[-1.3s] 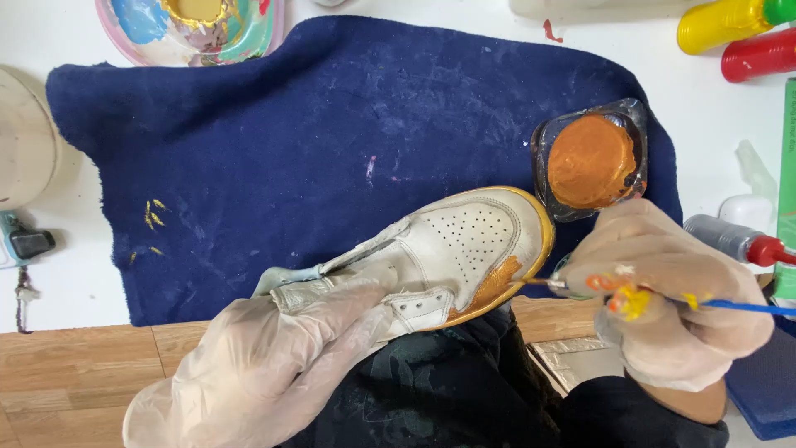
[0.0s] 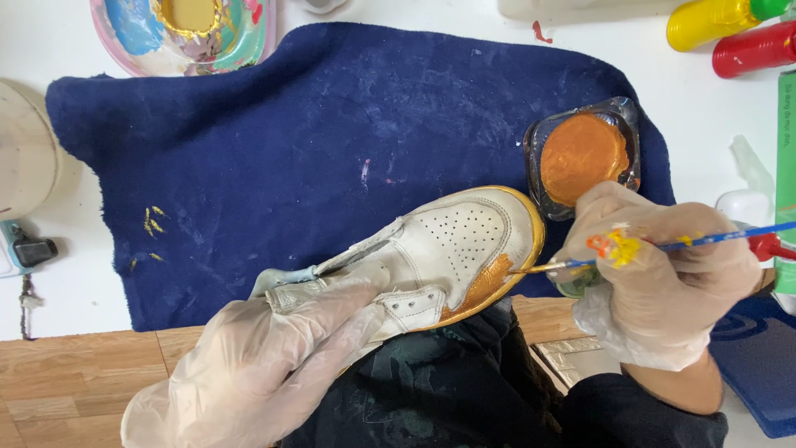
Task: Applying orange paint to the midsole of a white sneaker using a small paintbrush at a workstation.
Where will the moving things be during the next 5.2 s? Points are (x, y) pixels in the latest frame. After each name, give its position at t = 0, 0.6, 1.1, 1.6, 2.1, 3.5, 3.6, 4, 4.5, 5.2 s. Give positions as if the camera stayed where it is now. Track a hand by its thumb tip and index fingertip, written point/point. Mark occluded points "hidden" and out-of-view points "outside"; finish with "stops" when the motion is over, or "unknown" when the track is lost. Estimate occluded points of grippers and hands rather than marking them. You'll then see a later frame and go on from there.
small blue-handled paintbrush: (653, 249) (652, 254) (654, 256) (652, 246) (655, 255) (655, 290) (670, 288) (667, 288) (659, 274) (660, 276)
right hand: (611, 238)/(615, 235) (596, 240)/(600, 240) (606, 244)/(609, 245) (610, 247)/(606, 241) (618, 248)/(613, 247) (597, 287)/(656, 293) (641, 273)/(643, 277) (625, 274)/(627, 265) (619, 264)/(632, 254) (683, 232)/(641, 257)

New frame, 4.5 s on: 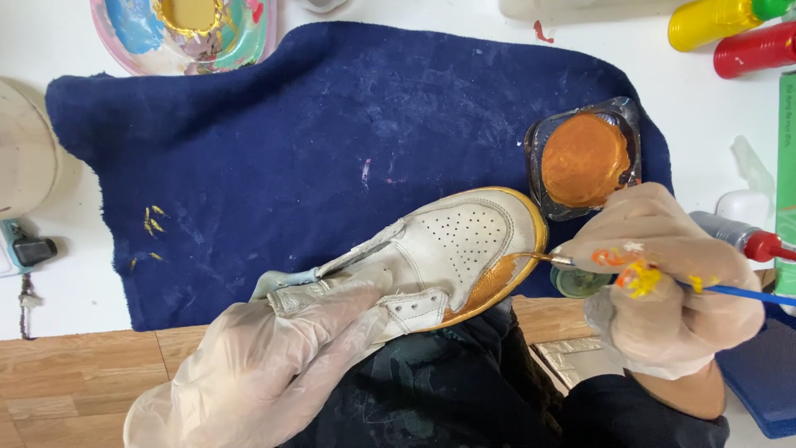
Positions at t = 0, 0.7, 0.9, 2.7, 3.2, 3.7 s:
small blue-handled paintbrush: (662, 277) (661, 278) (672, 278) (650, 300) (659, 308) (654, 309)
right hand: (621, 267)/(634, 257) (684, 234)/(642, 259) (632, 256)/(623, 248) (620, 284)/(624, 288) (615, 287)/(604, 281) (618, 301)/(596, 284)

